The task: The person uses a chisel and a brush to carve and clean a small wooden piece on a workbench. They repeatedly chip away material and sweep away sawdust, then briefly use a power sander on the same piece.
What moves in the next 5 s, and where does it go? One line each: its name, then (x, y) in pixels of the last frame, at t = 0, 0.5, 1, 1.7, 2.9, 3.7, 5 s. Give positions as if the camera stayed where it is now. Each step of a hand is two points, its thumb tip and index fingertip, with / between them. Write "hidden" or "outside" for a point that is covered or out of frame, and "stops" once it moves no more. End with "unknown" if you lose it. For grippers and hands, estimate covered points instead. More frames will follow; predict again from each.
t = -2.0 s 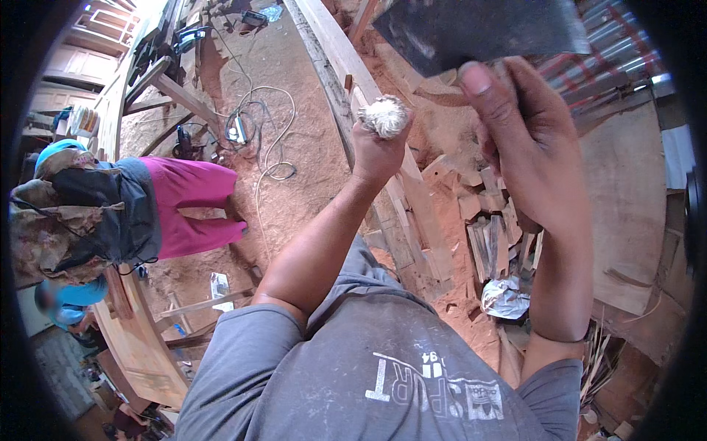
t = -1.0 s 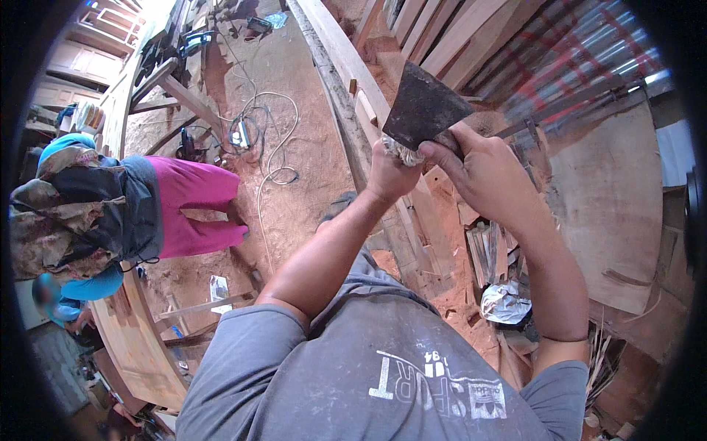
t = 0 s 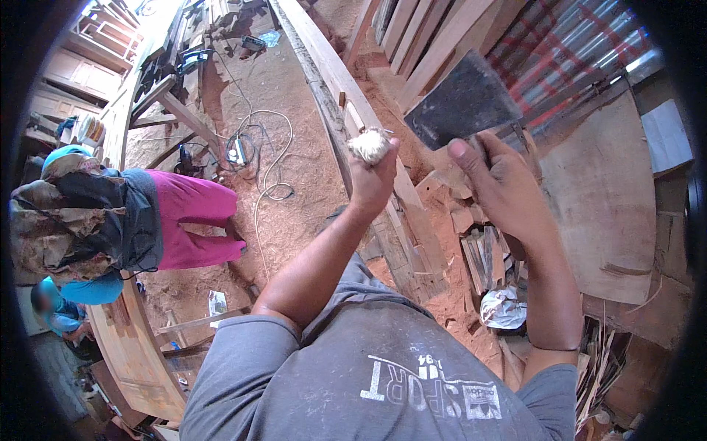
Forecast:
hatchet with dark steel head: (466, 116) (431, 159) (493, 145) (509, 175) (494, 200) (462, 244) (464, 253)
chisel with frayed wooden handle: (370, 148) (385, 175) (394, 191) (403, 207) (422, 215) (346, 233) (330, 197)
left hand: (394, 143)/(392, 151) (406, 168)/(409, 164) (417, 182)/(414, 183) (424, 206)/(422, 204) (441, 213)/(442, 211) (375, 235)/(394, 200) (353, 212)/(386, 194)
right hand: (453, 143)/(468, 155) (427, 188)/(452, 186) (444, 191)/(460, 190) (459, 223)/(470, 220) (471, 222)/(482, 219) (427, 259)/(447, 249) (429, 261)/(446, 257)

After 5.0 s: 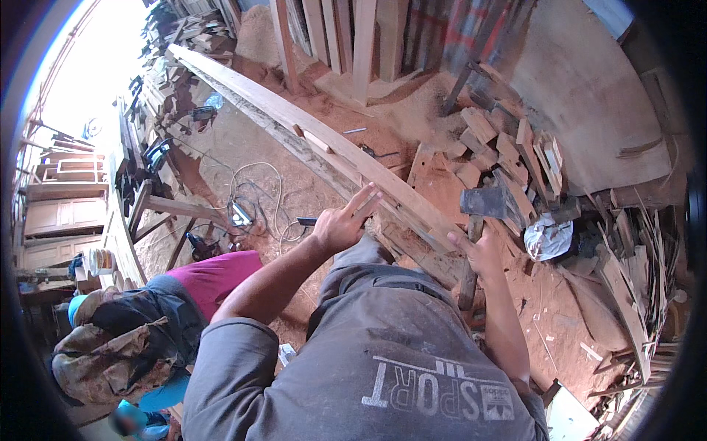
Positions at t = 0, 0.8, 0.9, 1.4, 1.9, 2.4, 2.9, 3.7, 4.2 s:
hatchet with dark steel head: (478, 213) (479, 216) (479, 215) (482, 214) (474, 202) (459, 198) (377, 149) (458, 201) (457, 196)
chisel with frayed wooden handle: (331, 223) (348, 181) (345, 182) (309, 195) (357, 188) (354, 179) (368, 176) (373, 196) (387, 209)
left hand: (359, 225)/(379, 195) (372, 185)/(358, 179) (367, 186)/(360, 185) (331, 197)/(326, 182) (390, 180)/(383, 190) (381, 165)/(374, 176) (398, 159)/(391, 150) (407, 180)/(396, 191) (413, 190)/(408, 200)
right hand: (448, 237)/(464, 224) (450, 235)/(462, 225) (450, 235)/(460, 225) (450, 238)/(467, 224) (452, 233)/(467, 218) (450, 227)/(463, 207) (400, 176)/(418, 150) (447, 241)/(454, 218) (457, 237)/(457, 214)

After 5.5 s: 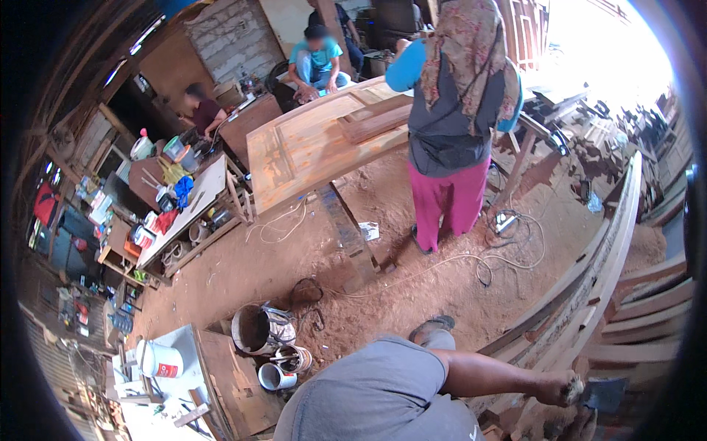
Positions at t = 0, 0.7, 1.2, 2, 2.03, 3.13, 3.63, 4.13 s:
hatchet with dark steel head: (599, 399) (530, 423) (530, 423) (611, 431) (593, 417) (534, 417) (516, 424) (506, 429)
chisel with frayed wooden handle: (571, 389) (555, 354) (549, 375) (547, 387) (548, 388) (533, 358) (577, 295) (587, 291)
long notched wooden beam: (600, 300) (600, 300) (600, 300) (600, 300) (600, 300) (600, 300) (600, 317) (594, 308)
left hand: (567, 402)/(564, 400) (561, 376)/(552, 372) (556, 394)/(547, 391) (549, 404)/(549, 400) (550, 405)/(552, 400) (530, 380)/(553, 373) (570, 319)/(594, 323) (571, 308)/(592, 319)
right hand: (586, 408)/(575, 410) (505, 423)/(508, 424) (505, 424)/(510, 425) (579, 424)/(582, 419) (572, 421)/(578, 415) (502, 413)/(522, 419) (492, 412)/(503, 427) (487, 409)/(496, 424)

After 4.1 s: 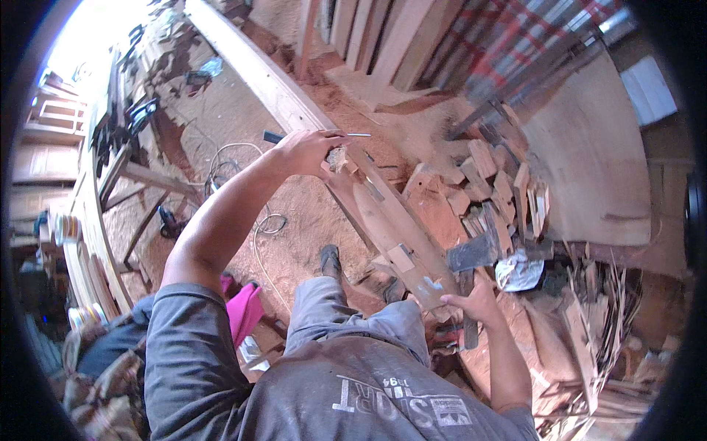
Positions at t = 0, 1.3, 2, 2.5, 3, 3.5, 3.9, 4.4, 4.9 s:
hatchet with dark steel head: (470, 262) (466, 250) (425, 96) (355, 48) (345, 101) (347, 86) (342, 100) (362, 75) (373, 51)
chisel with frayed wooden handle: (307, 149) (381, 139) (361, 133) (365, 138) (369, 160) (364, 150) (370, 163) (374, 170) (370, 149)
left hand: (327, 177)/(348, 139) (394, 125)/(391, 122) (374, 112)/(368, 118) (377, 113)/(373, 122) (377, 127)/(371, 135) (375, 117)/(368, 123) (383, 130)/(376, 137) (387, 146)/(385, 154) (384, 126)/(379, 133)
right hand: (444, 299)/(460, 269) (451, 272)/(461, 260) (426, 105)/(430, 120) (357, 71)/(374, 77) (351, 107)/(368, 106) (353, 94)/(368, 92) (353, 109)/(372, 106) (372, 106)/(387, 106) (381, 71)/(392, 81)

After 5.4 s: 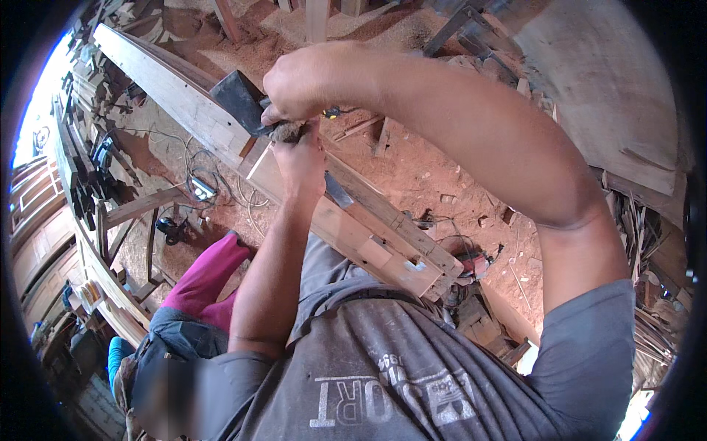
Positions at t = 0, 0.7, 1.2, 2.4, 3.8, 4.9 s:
hatchet with dark steel head: (245, 104) (269, 107) (253, 100) (272, 123) (335, 199) (322, 218)
chisel with frayed wooden handle: (309, 161) (316, 178) (336, 194) (355, 214) (372, 234) (365, 236)
left hand: (312, 115)/(305, 124) (323, 135)/(321, 145) (345, 158)/(341, 171) (361, 178)/(362, 195) (375, 193)/(369, 205) (371, 202)/(369, 206)
right hand: (255, 125)/(291, 101) (283, 127)/(318, 104) (286, 140)/(315, 112) (319, 176)/(340, 138) (350, 215)/(366, 173) (354, 243)/(376, 201)

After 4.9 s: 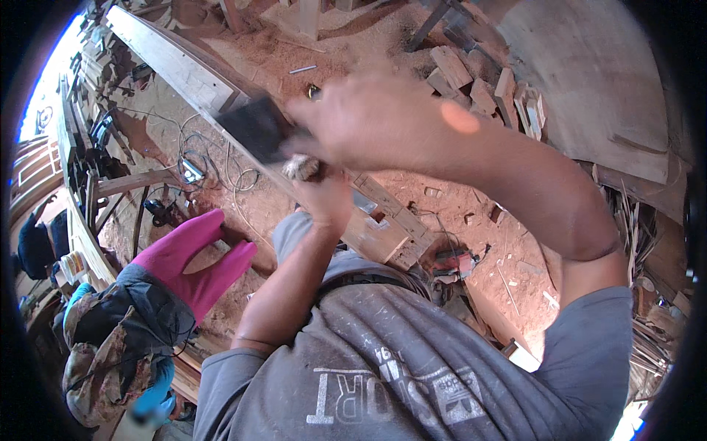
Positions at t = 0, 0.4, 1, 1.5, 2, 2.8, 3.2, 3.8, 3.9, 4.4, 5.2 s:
hatchet with dark steel head: (263, 129) (283, 140) (353, 90) (276, 112) (310, 108) (431, 196) (402, 209) (370, 201) (391, 215) (411, 209) (338, 93)
chisel with frayed wooden handle: (324, 185) (338, 198) (334, 184) (331, 174) (332, 182) (330, 173) (315, 159) (306, 162) (309, 160) (286, 106) (250, 108)
left hand: (331, 150)/(329, 154) (337, 159)/(336, 159) (345, 145)/(342, 162) (341, 145)/(338, 146) (336, 143)/(334, 154) (353, 206)/(356, 176) (334, 185)/(338, 165) (322, 184)/(333, 164) (322, 182)/(332, 162) (303, 119)/(308, 102) (284, 103)/(282, 99)
right hand: (289, 151)/(319, 123) (306, 156)/(327, 125) (352, 127)/(374, 107) (299, 145)/(327, 117) (326, 133)/(356, 124) (410, 213)/(412, 218) (373, 222)/(373, 214) (347, 214)/(357, 203) (346, 217)/(356, 208) (391, 223)/(399, 222) (308, 127)/(338, 129)

